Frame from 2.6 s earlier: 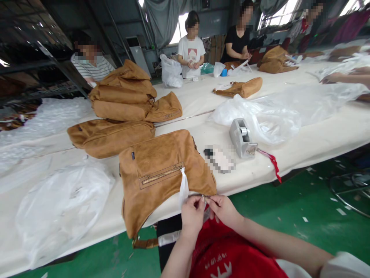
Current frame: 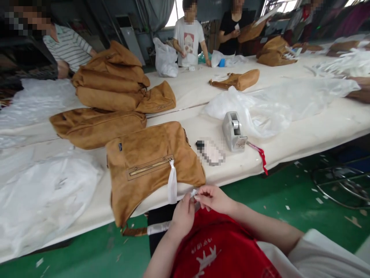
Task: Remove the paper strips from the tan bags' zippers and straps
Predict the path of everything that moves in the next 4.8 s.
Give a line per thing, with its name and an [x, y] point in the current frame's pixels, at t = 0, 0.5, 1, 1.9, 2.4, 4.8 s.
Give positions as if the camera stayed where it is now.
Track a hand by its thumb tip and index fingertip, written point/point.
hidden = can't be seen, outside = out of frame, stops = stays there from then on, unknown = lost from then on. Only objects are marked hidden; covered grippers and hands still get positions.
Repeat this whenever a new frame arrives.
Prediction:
tan suede shoulder bag: [150, 164] [152, 162] [149, 164] [152, 164] [152, 163] [144, 170]
left hand: [192, 199]/[195, 203] [192, 196]/[195, 202] [194, 200]/[192, 208] [187, 211]/[192, 200] [193, 205]/[193, 209] [163, 194]/[169, 177]
right hand: [195, 198]/[199, 203] [196, 200]/[197, 204] [197, 201]/[195, 207] [196, 188]/[197, 206] [192, 203]/[197, 209] unknown

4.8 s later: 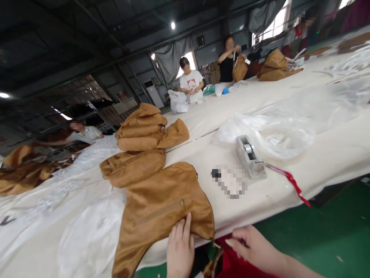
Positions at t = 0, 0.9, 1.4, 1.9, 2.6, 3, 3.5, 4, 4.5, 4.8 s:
tan suede shoulder bag: [165, 207] [172, 207] hidden hidden [174, 202] [182, 202] [179, 203] stops
small white paper piece: hidden hidden hidden [102, 255] [185, 207] [191, 213] [192, 213] [193, 210] stops
left hand: [184, 234]/[189, 214] [138, 238]/[121, 235] [105, 249]/[109, 243] [105, 248]/[106, 252] [187, 208]/[188, 207] [192, 215]/[194, 214] [194, 213]/[195, 213] [197, 214]/[197, 209] [195, 209]/[198, 207] [195, 209]/[198, 206]

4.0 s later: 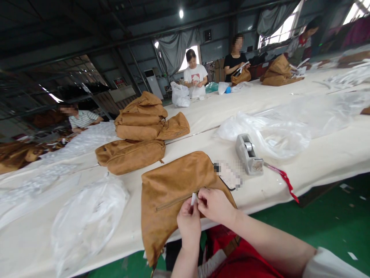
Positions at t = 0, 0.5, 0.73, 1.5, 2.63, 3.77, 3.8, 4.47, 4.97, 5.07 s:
small white paper piece: [194, 198] [195, 197] [195, 196] [195, 195] [195, 196] [193, 195] [193, 195] [193, 197] [186, 202] [187, 202]
piece of clear tape: hidden hidden hidden hidden hidden [255, 158] [256, 158] [258, 174] [190, 199] [188, 202]
left hand: [197, 202]/[197, 198] [196, 197]/[198, 196] [196, 197]/[198, 195] [195, 200]/[197, 196] [193, 210]/[195, 198] [196, 197]/[192, 198] [196, 197]/[192, 198] [193, 200]/[193, 199] [184, 207]/[185, 204] [184, 207]/[185, 203]
right hand: [202, 201]/[202, 202] [204, 201]/[202, 201] [203, 200]/[202, 199] [198, 194]/[199, 201] [194, 195]/[198, 204] [256, 157]/[257, 160] [257, 159]/[258, 161] [259, 175]/[259, 177] [192, 199]/[195, 204] [186, 202]/[191, 206]

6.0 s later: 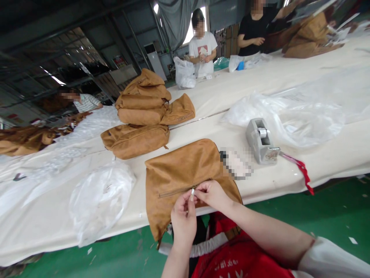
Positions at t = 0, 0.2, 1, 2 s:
small white paper piece: [193, 192] [193, 192] [195, 191] [207, 182]
left hand: [192, 198]/[192, 193] [192, 199]/[192, 192] [197, 205]/[198, 195] [202, 179]/[202, 179]
right hand: [194, 193]/[194, 200] [193, 191]/[192, 197] [197, 188]/[200, 198] [211, 184]/[210, 188]

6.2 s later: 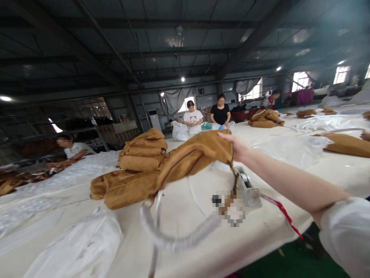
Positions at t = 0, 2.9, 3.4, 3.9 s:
tan suede shoulder bag: [194, 154] [229, 138] stops
tan suede shoulder bag: [132, 192] [141, 184] [145, 184] [164, 146]

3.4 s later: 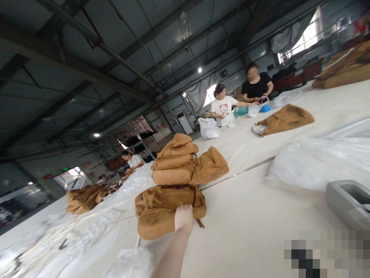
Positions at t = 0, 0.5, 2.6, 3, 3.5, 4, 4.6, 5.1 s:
tan suede shoulder bag: [172, 216] [160, 202] outside outside outside stops
left hand: [187, 209]/[190, 211] [142, 185]/[147, 178] outside/[210, 266] outside outside outside outside outside

